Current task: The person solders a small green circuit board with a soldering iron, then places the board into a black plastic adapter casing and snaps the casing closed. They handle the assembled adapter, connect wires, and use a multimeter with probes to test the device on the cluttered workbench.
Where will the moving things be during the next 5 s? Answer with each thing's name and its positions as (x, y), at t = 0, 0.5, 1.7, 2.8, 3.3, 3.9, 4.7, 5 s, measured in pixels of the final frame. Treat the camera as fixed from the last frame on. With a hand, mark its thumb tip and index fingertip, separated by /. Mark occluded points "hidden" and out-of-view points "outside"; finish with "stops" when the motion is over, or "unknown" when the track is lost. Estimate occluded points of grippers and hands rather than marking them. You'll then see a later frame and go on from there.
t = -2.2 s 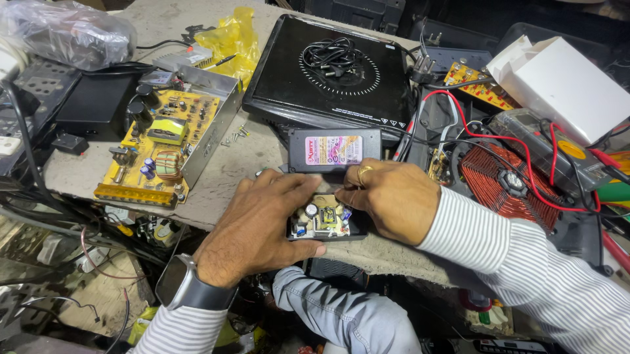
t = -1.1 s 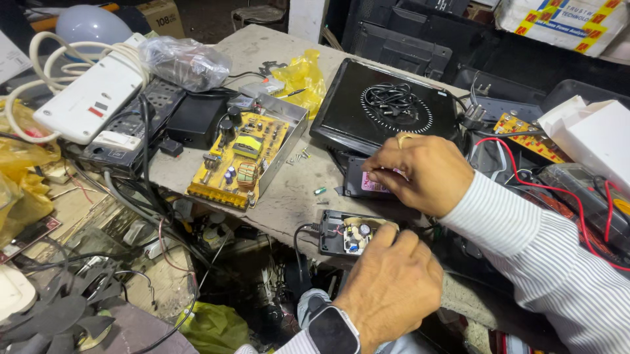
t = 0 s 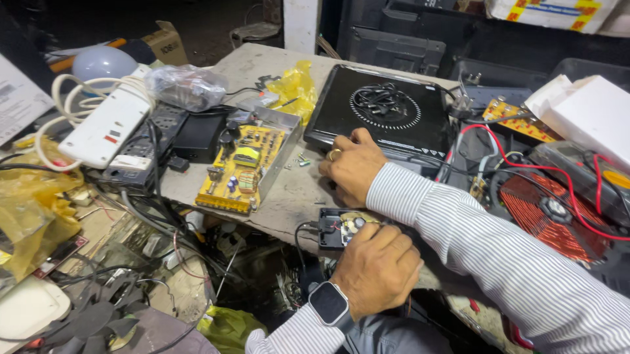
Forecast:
black adapter lid with pink label: (347, 176) (367, 182) (376, 214) (380, 200) (374, 216) (374, 219) (360, 220) (369, 220)
black adapter base with cables: (348, 230) (339, 229) (367, 242) (370, 239) (372, 240) (373, 238) (361, 239) (369, 243)
small adapter circuit board: (358, 225) hidden (374, 245) (372, 236) hidden hidden hidden hidden
left hand: (418, 270)/(412, 260) (429, 260)/(428, 245) (319, 209)/(323, 192) (329, 260)/(327, 180) (328, 259)/(332, 190) (332, 259)/(337, 198) (340, 223)/(330, 201) (342, 267)/(331, 195)
right hand: (343, 195)/(329, 171) (392, 211)/(391, 163) (403, 239)/(383, 191) (405, 228)/(383, 189) (400, 240)/(376, 202) (403, 257)/(372, 198) (393, 295)/(364, 196) (387, 256)/(375, 190)

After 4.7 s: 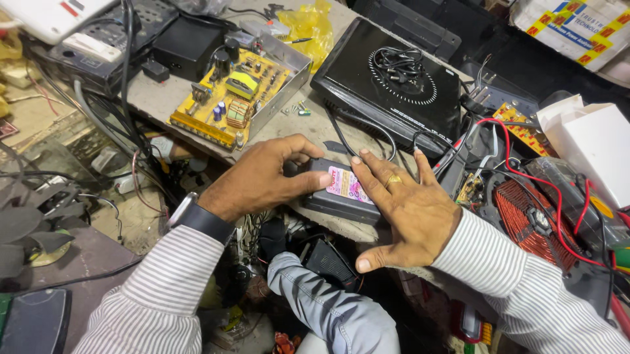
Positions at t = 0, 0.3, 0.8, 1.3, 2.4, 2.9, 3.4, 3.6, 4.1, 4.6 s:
black adapter lid with pink label: (345, 185) (353, 188) (358, 188) (359, 189) (328, 184) (341, 190) (348, 195) (349, 200) (354, 203) (358, 214)
black adapter base with cables: (341, 205) (348, 210) (353, 210) (356, 208) (328, 201) (345, 215) (351, 176) (350, 181) (353, 187) (356, 196)
left hand: (327, 181)/(319, 157) (317, 227)/(322, 151) (312, 223)/(320, 139) (310, 221)/(319, 143) (308, 172)/(307, 163) (327, 212)/(326, 168) (327, 215)/(338, 163) (326, 217)/(341, 175) (351, 219)/(349, 180) (348, 226)/(344, 192)
right hand: (360, 266)/(357, 161) (364, 227)/(368, 159) (370, 226)/(365, 162) (370, 230)/(365, 164) (337, 227)/(321, 161) (352, 202)/(342, 157) (357, 220)/(353, 172) (359, 223)/(356, 169) (370, 225)/(375, 180) (336, 152)/(334, 136)

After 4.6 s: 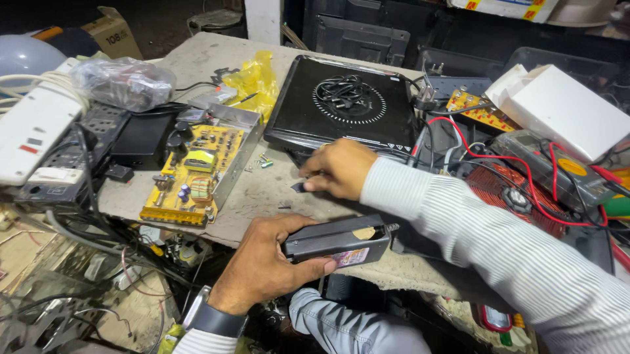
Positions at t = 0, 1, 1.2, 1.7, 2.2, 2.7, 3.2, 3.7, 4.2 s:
black adapter lid with pink label: (340, 251) (338, 254) (338, 254) (335, 254) (339, 253) (339, 254) (340, 254) (336, 256) (358, 259)
black adapter base with cables: (335, 231) (334, 233) (334, 233) (332, 232) (335, 232) (335, 232) (335, 233) (332, 235) (358, 232)
small black plastic fragment: (299, 187) (383, 237) (381, 238) (381, 238) (400, 216) (389, 230) (383, 240) (373, 242) (378, 245)
left hand: (332, 266)/(322, 232) (334, 270)/(324, 239) (333, 272)/(323, 237) (334, 272)/(324, 236) (333, 270)/(325, 238) (333, 272)/(325, 235) (331, 274)/(324, 234) (330, 277)/(324, 232) (332, 280)/(361, 236)
right hand: (308, 191)/(302, 176) (400, 253)/(389, 238) (398, 249)/(392, 237) (393, 248)/(388, 216) (412, 227)/(396, 198) (406, 230)/(397, 210) (399, 247)/(390, 227) (385, 250)/(381, 232) (391, 248)/(385, 238)

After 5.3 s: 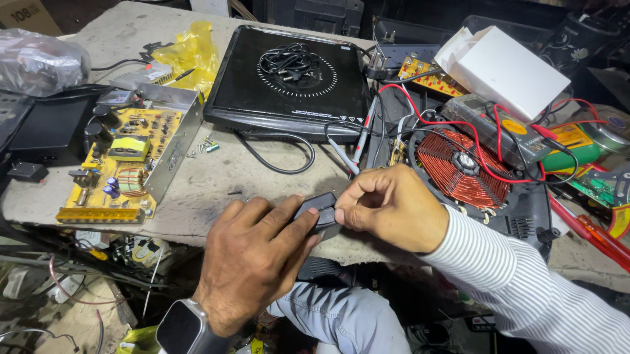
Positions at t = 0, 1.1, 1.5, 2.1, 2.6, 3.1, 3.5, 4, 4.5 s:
black adapter lid with pink label: (320, 222) (290, 179) (298, 200) (302, 197) (289, 197) (293, 198) stops
black adapter base with cables: (315, 203) (281, 148) (290, 178) (300, 176) (289, 177) (290, 178) (294, 181) stops
small black plastic fragment: (328, 215) (296, 156) (310, 184) (311, 190) (305, 189) (307, 189) stops
left hand: (314, 241)/(313, 211) (286, 194)/(284, 159) (295, 214)/(292, 188) (297, 212)/(291, 185) (296, 209)/(274, 185) (293, 213)/(275, 190) (295, 214)/(283, 192) stops
right hand: (344, 217)/(343, 217) (306, 151)/(307, 146) (322, 179)/(321, 176) (327, 189)/(326, 185) (324, 190)/(315, 176) (316, 190)/(319, 179) (320, 205)/(324, 182) (322, 200)/(320, 183) (321, 200)/(320, 185)

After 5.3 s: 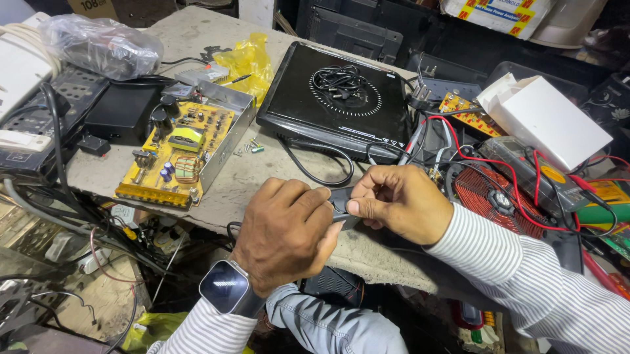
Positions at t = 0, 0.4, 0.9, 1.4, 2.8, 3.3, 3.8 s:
black adapter lid with pink label: (341, 215) (343, 217) (348, 217) (353, 210) (356, 210) (348, 212) (342, 214)
left hand: (334, 229)/(326, 213) (343, 231)/(330, 214) (340, 229)/(338, 209) (353, 212)/(338, 206) (349, 203)/(341, 202) (352, 224)/(343, 199) (350, 230)/(343, 198)
right hand: (351, 206)/(358, 208) (351, 212)/(357, 212) (354, 209)/(349, 206) (359, 203)/(354, 200) (358, 196)/(355, 200) (366, 207)/(355, 197) (356, 209)/(353, 194)

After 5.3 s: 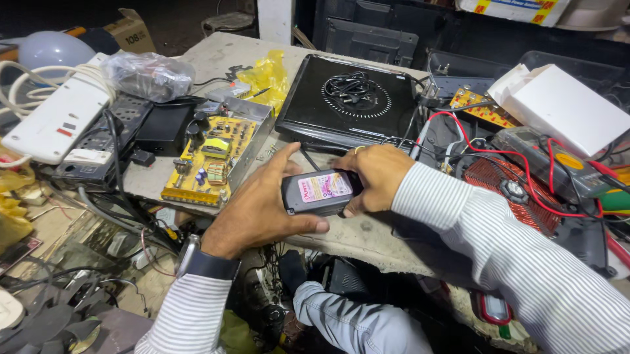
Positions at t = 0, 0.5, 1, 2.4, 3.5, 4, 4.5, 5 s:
black adapter lid with pink label: (321, 189) (328, 167) (322, 157) (365, 244) (368, 234) (378, 232) stops
black adapter base with cables: (323, 207) (324, 209) (323, 207) (322, 191) stops
small adapter circuit board: hidden (331, 204) (328, 199) (328, 186) stops
small black plastic fragment: hidden hidden hidden (407, 258) (409, 252) (383, 250) stops
left hand: (319, 218)/(290, 144) (311, 228)/(270, 133) (305, 162)/(290, 131) (354, 272)/(362, 224) (348, 263)/(353, 246) (368, 264)/(373, 247) (374, 263)/(367, 251) (373, 263)/(367, 253)
right hand: (352, 218)/(333, 166) (365, 195)/(347, 135) (361, 195)/(376, 117) (411, 277)/(413, 261) (419, 261)/(416, 249) (396, 258)/(389, 245) stops

